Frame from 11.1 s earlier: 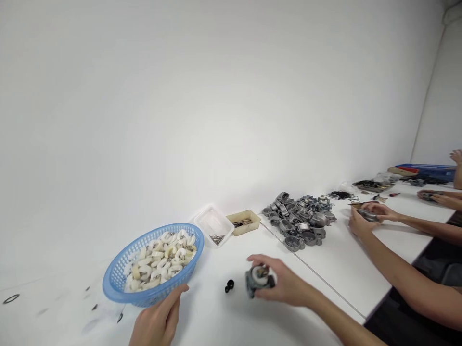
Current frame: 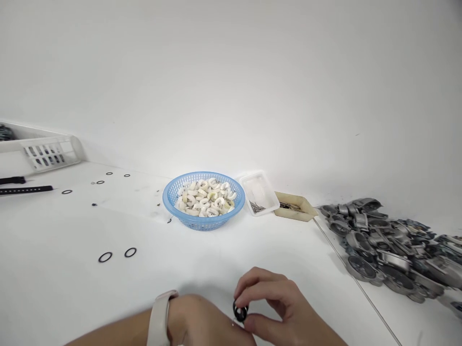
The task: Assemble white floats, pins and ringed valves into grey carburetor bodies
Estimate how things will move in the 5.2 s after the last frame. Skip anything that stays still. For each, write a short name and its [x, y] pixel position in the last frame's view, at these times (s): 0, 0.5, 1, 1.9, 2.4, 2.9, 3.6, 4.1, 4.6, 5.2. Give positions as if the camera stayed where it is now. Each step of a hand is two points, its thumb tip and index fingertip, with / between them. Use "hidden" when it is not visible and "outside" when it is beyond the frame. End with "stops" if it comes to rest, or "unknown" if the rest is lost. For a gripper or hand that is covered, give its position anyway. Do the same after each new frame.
small black ringed valve: [240, 310] [229, 306] [261, 277] [240, 300] [230, 316] [259, 285] [260, 270] [255, 264] [258, 263] [257, 267]
right hand: [247, 325]/[234, 310] [234, 317]/[224, 302] [265, 284]/[258, 275] [250, 308]/[237, 297] [238, 330]/[223, 315] [265, 294]/[259, 282] [265, 275]/[251, 271] [258, 264]/[250, 262] [260, 263]/[255, 254] [261, 270]/[254, 253]

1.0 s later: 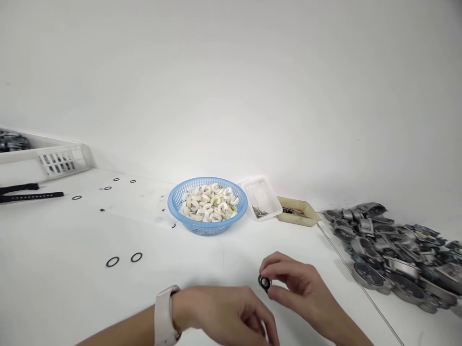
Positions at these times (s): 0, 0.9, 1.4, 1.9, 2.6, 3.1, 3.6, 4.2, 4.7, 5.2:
small black ringed valve: [265, 282] [245, 305] [235, 320] [263, 290] [264, 276] [259, 269] [262, 267] [261, 272] stops
right hand: [269, 289]/[262, 280] [255, 313]/[242, 300] [243, 336]/[229, 318] [269, 299]/[263, 286] [269, 281]/[255, 276] [261, 270]/[253, 267] [264, 268]/[259, 259] [265, 275]/[258, 258] [263, 276]/[255, 264] [258, 281]/[249, 264]

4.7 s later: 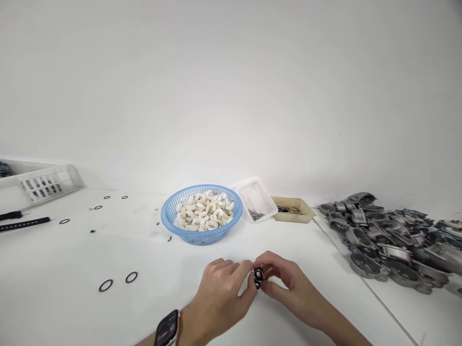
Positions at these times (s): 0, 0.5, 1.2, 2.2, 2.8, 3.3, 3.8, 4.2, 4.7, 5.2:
small black ringed valve: [258, 276] [259, 278] [260, 277] [263, 275] [263, 276] [266, 274] [266, 278] [268, 278] [264, 283] [263, 284]
left hand: [248, 270]/[253, 274] [249, 271]/[253, 275] [250, 270]/[256, 272] [253, 279]/[265, 263] [255, 280]/[266, 263] [255, 280]/[265, 274] [256, 282]/[266, 270] [257, 280]/[256, 283] [255, 283]/[252, 300] [255, 284]/[253, 307]
right hand: [262, 281]/[253, 269] [257, 286]/[247, 270] [258, 283]/[246, 272] [262, 278]/[252, 278] [263, 279]/[252, 277] [264, 278]/[255, 279] [265, 282]/[256, 277] [267, 285]/[256, 273] [265, 290]/[253, 271] [266, 291]/[255, 280]

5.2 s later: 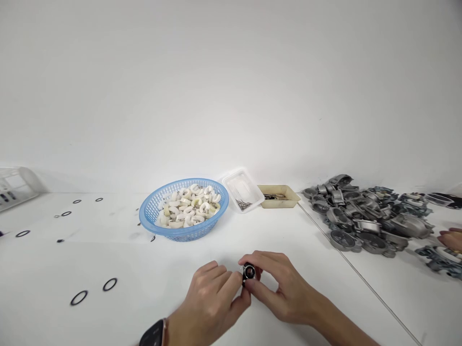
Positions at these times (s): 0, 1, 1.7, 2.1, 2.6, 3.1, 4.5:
right hand: [251, 280]/[240, 270] [252, 279]/[244, 278] [254, 283]/[244, 278] [253, 280]/[246, 282] [253, 285]/[244, 280] [251, 283]/[246, 286] [251, 277]/[239, 258]

